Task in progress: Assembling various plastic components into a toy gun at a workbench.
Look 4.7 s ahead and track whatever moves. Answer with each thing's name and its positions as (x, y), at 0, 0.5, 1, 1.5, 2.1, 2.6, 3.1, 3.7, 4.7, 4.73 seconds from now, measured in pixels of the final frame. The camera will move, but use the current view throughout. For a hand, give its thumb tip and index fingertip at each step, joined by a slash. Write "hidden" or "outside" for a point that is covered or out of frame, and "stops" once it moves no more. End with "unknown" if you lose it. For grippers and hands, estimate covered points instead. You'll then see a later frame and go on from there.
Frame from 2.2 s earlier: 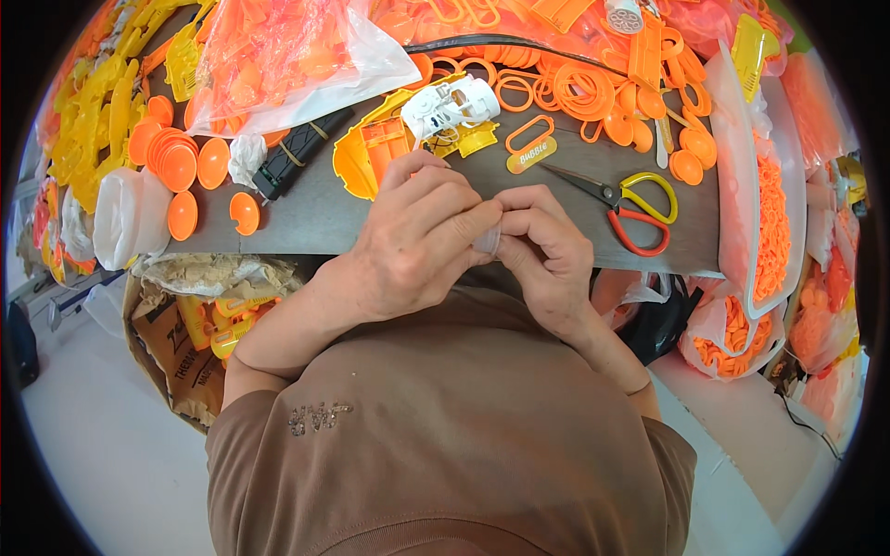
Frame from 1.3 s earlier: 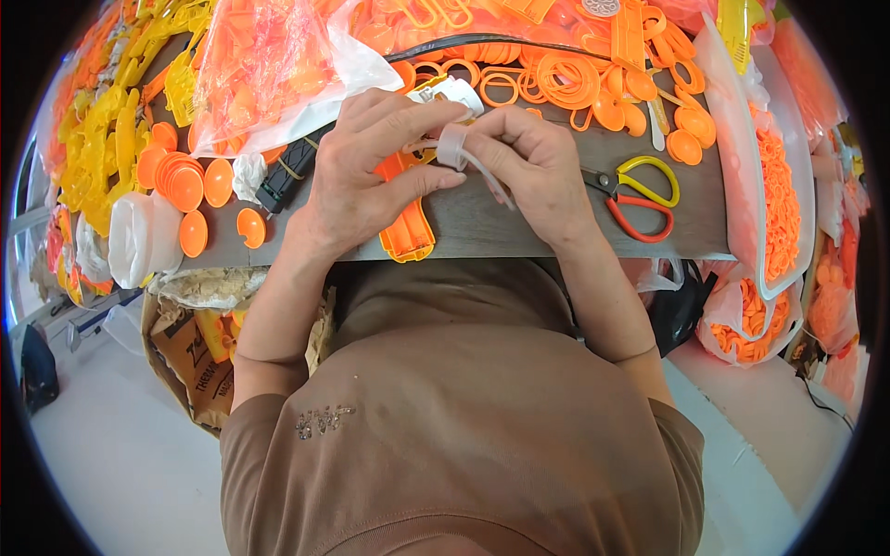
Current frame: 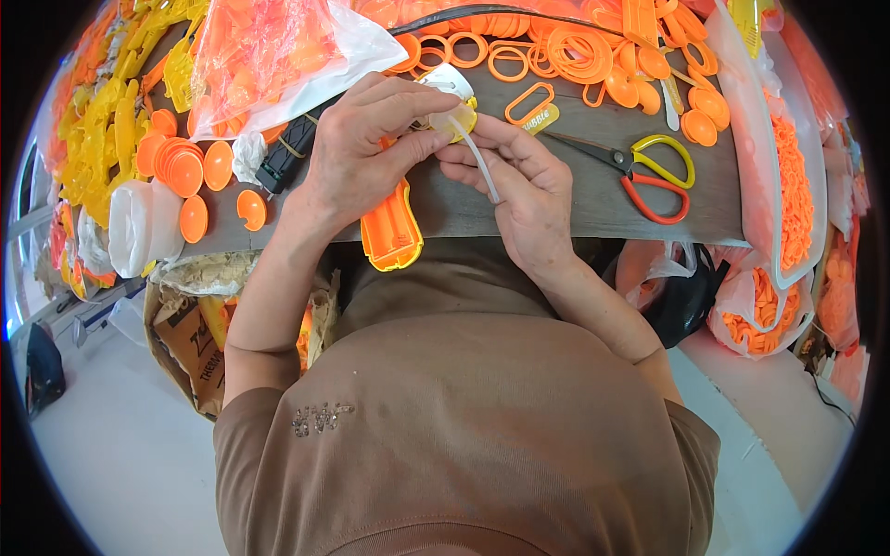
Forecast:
clear plastic cap with tube: (456, 124) (457, 122) (458, 130) (479, 128) (495, 115) stops
yellow toy gun body with orange compartment and white motor: (389, 192) (386, 198) (401, 205) (409, 159) (404, 136) (420, 127) (418, 126) (404, 121) (411, 136) (411, 136)
orange ring trigger: hidden hidden hidden hidden hidden hidden hidden (445, 191) (461, 147) (460, 146)
left hand: (434, 136)/(451, 103) (434, 131)/(445, 103) (439, 154)/(455, 113) (419, 194)/(394, 119) (396, 182)/(358, 108) (408, 193)/(368, 113) (410, 191)/(368, 112) (459, 231)/(459, 180) (426, 180)/(426, 120) (427, 179)/(429, 120)
right hand: (487, 152)/(464, 119) (483, 157)/(461, 119) (546, 118)/(479, 112) (470, 140)/(493, 96) (661, 129)/(647, 110) (799, 186)/(799, 185) (780, 166)/(781, 160) (461, 198)/(442, 169) (472, 169)/(470, 153) (471, 167)/(470, 152)

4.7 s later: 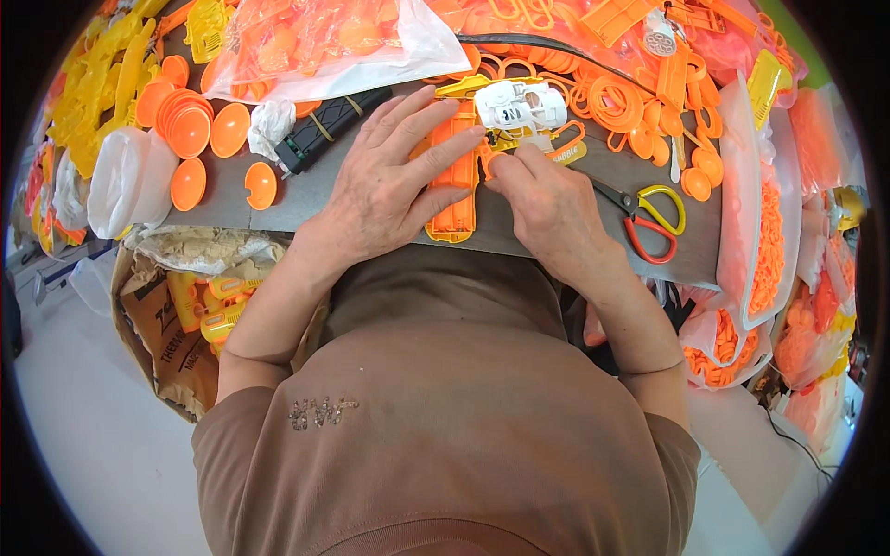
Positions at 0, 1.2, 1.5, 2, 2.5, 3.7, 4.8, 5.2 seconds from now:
yellow toy gun body with orange compartment and white motor: (459, 146) (455, 138) (460, 138) (465, 142) (469, 143) (471, 131) (461, 113) (440, 121)
orange ring trigger: (492, 164) (494, 164) (493, 163) (489, 174) (478, 182) (466, 186) (477, 172) (477, 172)
black battery pack with rubber bands: (328, 128) (328, 118) (285, 112) (404, 39) (409, 65) (364, 75) (304, 149) (304, 149)
left hand: (456, 189)/(477, 134) (336, 140)/(320, 101) (294, 146)/(315, 95) (434, 74)/(431, 48) (443, 112)/(430, 69) (401, 105)/(363, 58) (457, 201)/(457, 120) (460, 216)/(456, 130)
right hand: (498, 185)/(502, 172) (461, 259)/(463, 192) (454, 250)/(452, 188) (455, 258)/(452, 200) (448, 260)/(448, 201) (456, 250)/(443, 199) outside outside

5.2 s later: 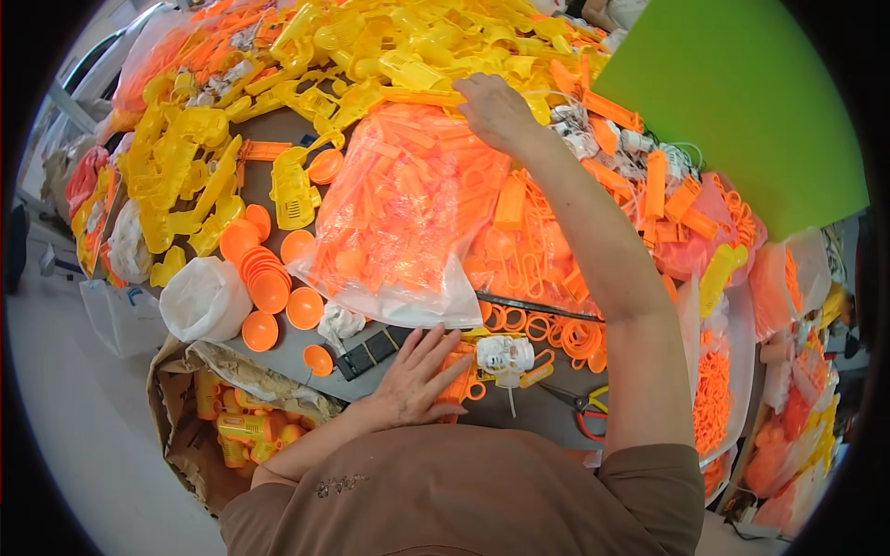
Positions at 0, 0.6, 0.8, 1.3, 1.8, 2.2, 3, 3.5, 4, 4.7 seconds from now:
clear plastic cap with tube: (508, 381) (508, 381) (508, 381) (508, 381) (508, 381) (508, 381) (508, 381) (508, 381) (502, 407) (502, 406)
yellow toy gun body with orange compartment and white motor: (462, 364) (458, 362) (457, 361) (457, 367) (473, 378) (473, 378) (464, 401) (464, 403) (455, 414) (455, 413)
yellow toy gun shell half: (424, 97) (426, 97) (414, 138) (408, 173) (443, 91) (418, 317) (478, 353) (479, 357) (469, 371) (468, 371)
yellow toy gun shell half: hidden hidden (448, 122) (433, 204) (425, 213) stops
right hand: (462, 110)/(464, 92) (461, 129)/(466, 125) (474, 177)/(476, 172) (474, 172)/(458, 160) (474, 139)/(478, 131) (416, 413)/(427, 384) (530, 419)/(532, 403) (525, 407)/(527, 393) (511, 399)/(517, 376) (512, 398)/(516, 378)

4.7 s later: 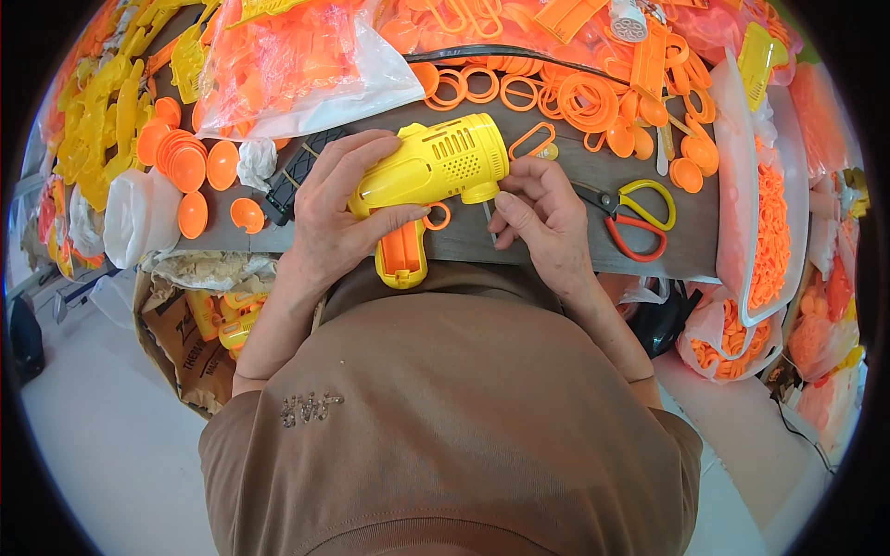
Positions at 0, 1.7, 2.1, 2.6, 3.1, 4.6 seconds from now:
yellow toy gun body with orange compartment and white motor: (402, 227) (378, 146) (357, 169) (378, 267) (377, 249) (438, 360)
yellow toy gun shell half: (426, 168) (408, 209) (372, 239) (402, 209) (434, 182) (457, 324)
left hand: (416, 211)/(395, 143) (391, 257)/(373, 157) (377, 266)/(346, 166) (393, 252)/(370, 155) (383, 248)/(372, 124) (443, 396)/(462, 274)
right hand: (501, 198)/(505, 171) (479, 234)/(519, 94) (455, 329)/(450, 78) (441, 285)/(437, 141) (450, 274)/(509, 113) (500, 383)/(465, 321)

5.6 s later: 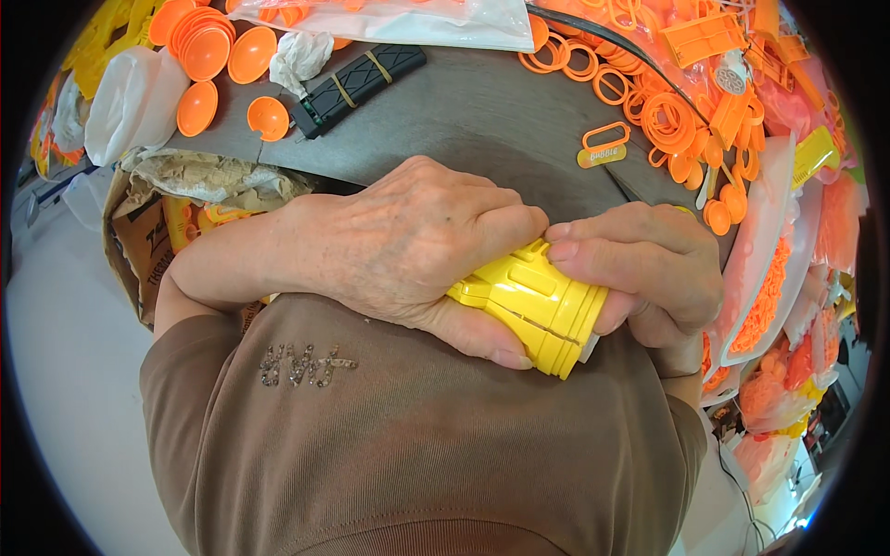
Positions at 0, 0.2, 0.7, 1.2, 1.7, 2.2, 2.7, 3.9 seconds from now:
yellow toy gun body with orange compartment and white motor: (523, 338) (525, 338) (523, 330) (528, 273) (521, 280) (522, 286) (517, 319) (391, 106)
yellow toy gun shell half: (535, 288) (536, 286) (532, 287) (520, 218) (510, 224) (520, 232) (525, 270) (302, 58)
left hand: (489, 363)/(536, 229) (489, 363)/(538, 226) (498, 354)/(531, 235) (505, 276)/(515, 129) (507, 292)/(538, 140) (509, 312)/(528, 153) (503, 333)/(529, 204) (264, 127)/outside
right hand: (571, 322)/(561, 260) (565, 319)/(562, 249) (605, 349)/(561, 257) (532, 307)/(595, 282) (526, 309)/(572, 308) (527, 317)/(609, 267) (500, 362)/(549, 224) (535, 182)/(532, 85)

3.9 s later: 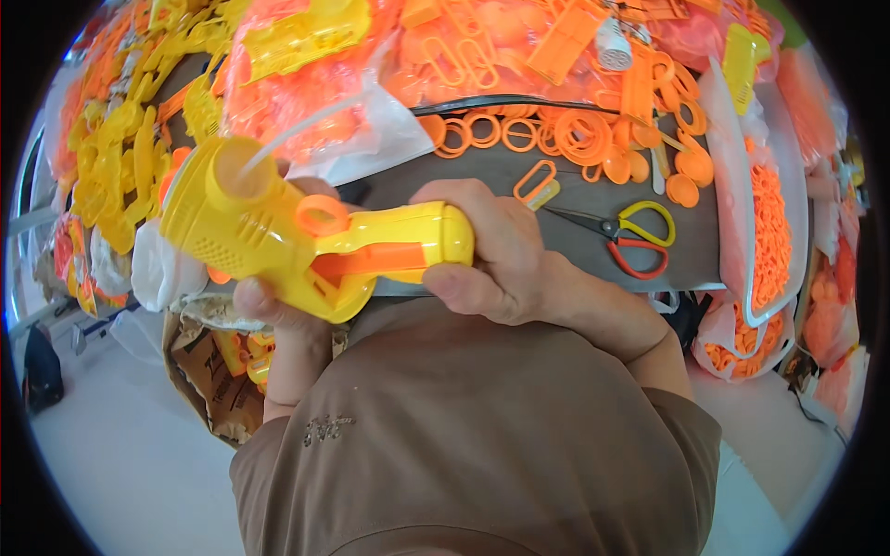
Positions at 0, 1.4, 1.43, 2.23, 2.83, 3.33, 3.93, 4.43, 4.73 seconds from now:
clear plastic cap with tube: (250, 167) (368, 66) (366, 68) (345, 120) (357, 157) (365, 183) (403, 191) (436, 201) (444, 207)
yellow toy gun body with orange compartment and white motor: (327, 257) (391, 177) (391, 178) (382, 228) (388, 273) (382, 271) (414, 280) (428, 287) (437, 286)
orange ring trigger: (321, 215) (400, 128) (400, 129) (394, 178) (407, 226) (391, 233) (424, 240) (444, 252) (449, 251)
yellow toy gun shell half: (267, 247) (340, 154) (338, 154) (327, 196) (344, 234) (341, 250) (374, 256) (393, 261) (401, 268)
orange dome end cap: hidden (558, 175) (543, 165) (504, 206) (501, 266) (477, 259) (502, 267) (509, 284) (509, 283)
orange collar ring: hidden hidden hidden hidden hidden hidden (534, 139) (473, 200) (438, 204)
left hand: (261, 293)/(287, 168) (327, 166)/(351, 117) (326, 170)/(351, 117) (318, 225)/(345, 148) (335, 266)/(369, 186) (289, 227)/(329, 165) (337, 218)/(360, 164) (375, 222)/(391, 171) (391, 230)/(392, 172)
right hand: (426, 272)/(416, 196) (587, 183)/(562, 160) (569, 175)/(543, 154) (509, 218)/(478, 173) (496, 271)/(474, 240) (484, 257)/(457, 230) (539, 160)/(536, 149) (488, 219)/(469, 172) (451, 229)/(434, 182)

